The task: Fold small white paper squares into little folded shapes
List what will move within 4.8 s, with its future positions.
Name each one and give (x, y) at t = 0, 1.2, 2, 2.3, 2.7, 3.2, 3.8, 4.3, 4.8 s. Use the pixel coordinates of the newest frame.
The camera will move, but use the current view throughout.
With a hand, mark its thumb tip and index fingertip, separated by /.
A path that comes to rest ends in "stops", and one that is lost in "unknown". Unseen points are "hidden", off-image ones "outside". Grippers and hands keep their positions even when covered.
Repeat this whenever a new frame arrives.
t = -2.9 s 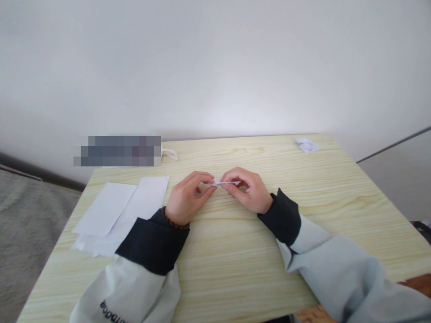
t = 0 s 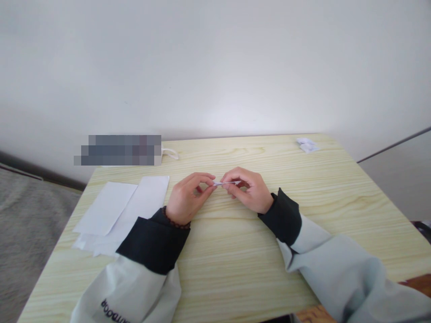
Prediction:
small folded white paper: (220, 183) (221, 178) (219, 174) stops
left hand: (216, 186)/(214, 187) (213, 182)/(212, 182) (211, 179)/(207, 177) (211, 179)/(209, 174) (211, 180)/(205, 181) (210, 181)/(206, 182) (212, 183)/(211, 178) (209, 178)/(211, 178) (212, 181)/(213, 179)
right hand: (225, 186)/(223, 186) (225, 182)/(226, 180) (229, 175)/(224, 176) (229, 176)/(224, 176) (228, 177)/(224, 176) (227, 177)/(224, 177) (229, 175)/(225, 174) stops

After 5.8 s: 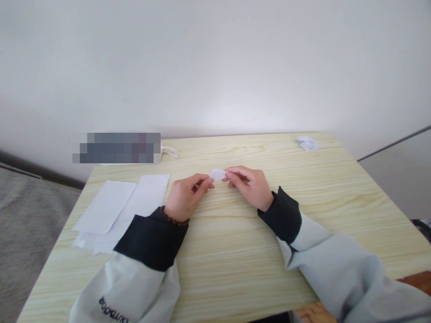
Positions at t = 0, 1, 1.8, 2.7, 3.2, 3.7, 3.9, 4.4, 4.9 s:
left hand: (213, 181)/(213, 184) (212, 181)/(212, 180) (214, 183)/(212, 182) (215, 182)/(212, 175) (215, 185)/(214, 167) (216, 187)/(215, 170) stops
right hand: (228, 176)/(222, 174) (227, 176)/(222, 176) (226, 177)/(223, 179) (225, 178)/(221, 177) (225, 179)/(221, 174) (222, 184)/(218, 173) stops

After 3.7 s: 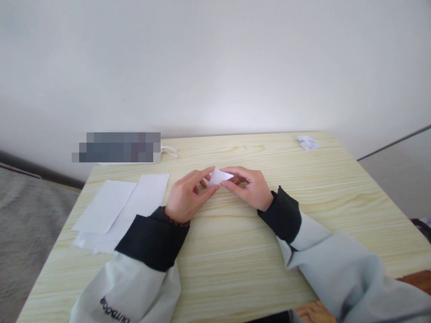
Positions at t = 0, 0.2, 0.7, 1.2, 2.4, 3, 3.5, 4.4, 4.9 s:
small folded white paper: (219, 177) (219, 176) (219, 177) (220, 177) (220, 177) (219, 178) (215, 181) (214, 182) (212, 181)
left hand: (216, 186)/(215, 170) (217, 186)/(215, 170) (218, 186)/(216, 172) (218, 187)/(217, 172) (217, 188)/(216, 170) (217, 187)/(213, 173) (211, 188)/(215, 170) stops
right hand: (222, 184)/(219, 173) (222, 184)/(218, 172) (223, 184)/(218, 172) (223, 184)/(216, 171) (226, 182)/(217, 172) (224, 184)/(217, 176) (221, 186)/(214, 179) (223, 185)/(216, 179) (220, 187)/(214, 183)

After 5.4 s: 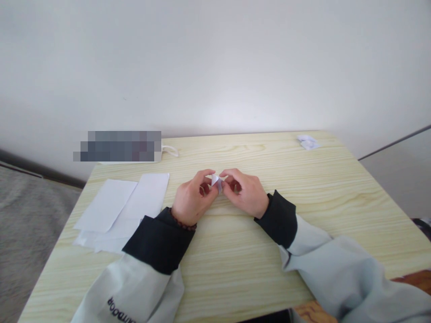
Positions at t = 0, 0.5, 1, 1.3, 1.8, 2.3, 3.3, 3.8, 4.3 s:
left hand: (216, 186)/(215, 174) (213, 186)/(214, 176) (213, 185)/(211, 179) (213, 185)/(211, 179) (216, 185)/(216, 172) (218, 184)/(222, 173) (219, 176)/(216, 191) stops
right hand: (223, 185)/(220, 178) (221, 188)/(216, 182) (220, 191)/(214, 184) (220, 190)/(214, 182) (225, 186)/(217, 180) (232, 182)/(222, 179) (232, 185)/(221, 183) (231, 185)/(223, 186) (233, 188)/(224, 185)

